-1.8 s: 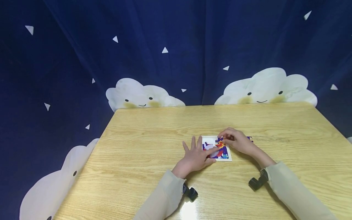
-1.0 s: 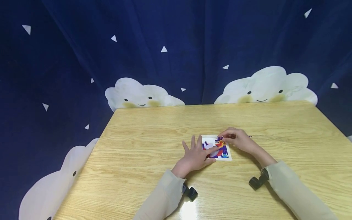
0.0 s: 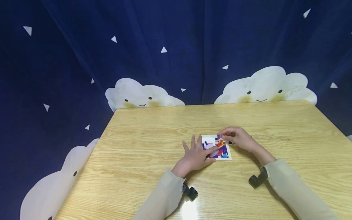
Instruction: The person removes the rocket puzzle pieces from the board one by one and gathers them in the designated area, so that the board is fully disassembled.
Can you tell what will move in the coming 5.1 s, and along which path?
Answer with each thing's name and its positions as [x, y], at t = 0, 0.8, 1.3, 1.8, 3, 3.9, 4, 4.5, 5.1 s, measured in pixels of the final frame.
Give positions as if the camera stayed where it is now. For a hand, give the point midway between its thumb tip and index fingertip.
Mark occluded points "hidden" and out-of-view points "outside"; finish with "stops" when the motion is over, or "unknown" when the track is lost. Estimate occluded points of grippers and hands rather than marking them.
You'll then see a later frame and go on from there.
purple and yellow corner puzzle piece: [220, 139] [232, 136] [239, 136] [247, 137] [263, 138] [264, 139] stops
right hand: [222, 135] [232, 132] [240, 132] [248, 132] [264, 134] [265, 135] [265, 135] [264, 137] [264, 134]

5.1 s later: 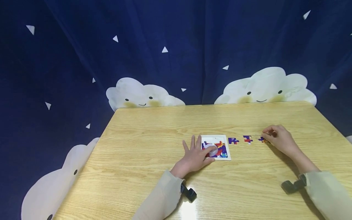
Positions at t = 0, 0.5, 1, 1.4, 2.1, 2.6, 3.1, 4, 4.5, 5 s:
right hand: [263, 134] [247, 135] [231, 136] [214, 137] [209, 139] [207, 142] [207, 142] [207, 141] [208, 140] [208, 138]

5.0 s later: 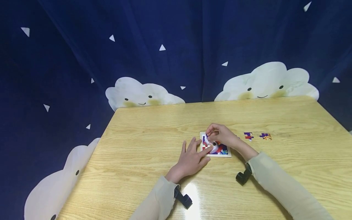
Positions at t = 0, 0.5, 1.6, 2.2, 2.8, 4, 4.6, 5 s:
purple, white and red puzzle piece: [207, 141] [208, 139] [224, 142] [235, 147] [239, 149] stops
right hand: [209, 136] [210, 135] [226, 137] [236, 142] [240, 145] [238, 146] [225, 140] [217, 140]

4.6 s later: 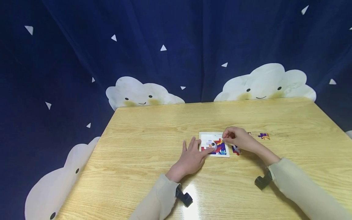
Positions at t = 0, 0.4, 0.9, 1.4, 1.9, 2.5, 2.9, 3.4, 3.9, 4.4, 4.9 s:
right hand: [225, 139] [217, 140] [215, 140] [214, 140] [214, 142] [213, 141] [214, 141] [214, 141] [214, 139] [214, 137] [216, 137]

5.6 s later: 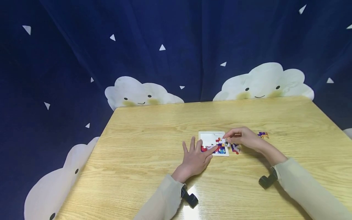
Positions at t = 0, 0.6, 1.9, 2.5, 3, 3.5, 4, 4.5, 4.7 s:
white rocket window puzzle piece: [224, 142] [235, 145] [249, 147] [248, 147] hidden hidden hidden hidden hidden
right hand: [226, 139] [236, 141] [251, 144] [249, 145] [231, 140] [221, 140] stops

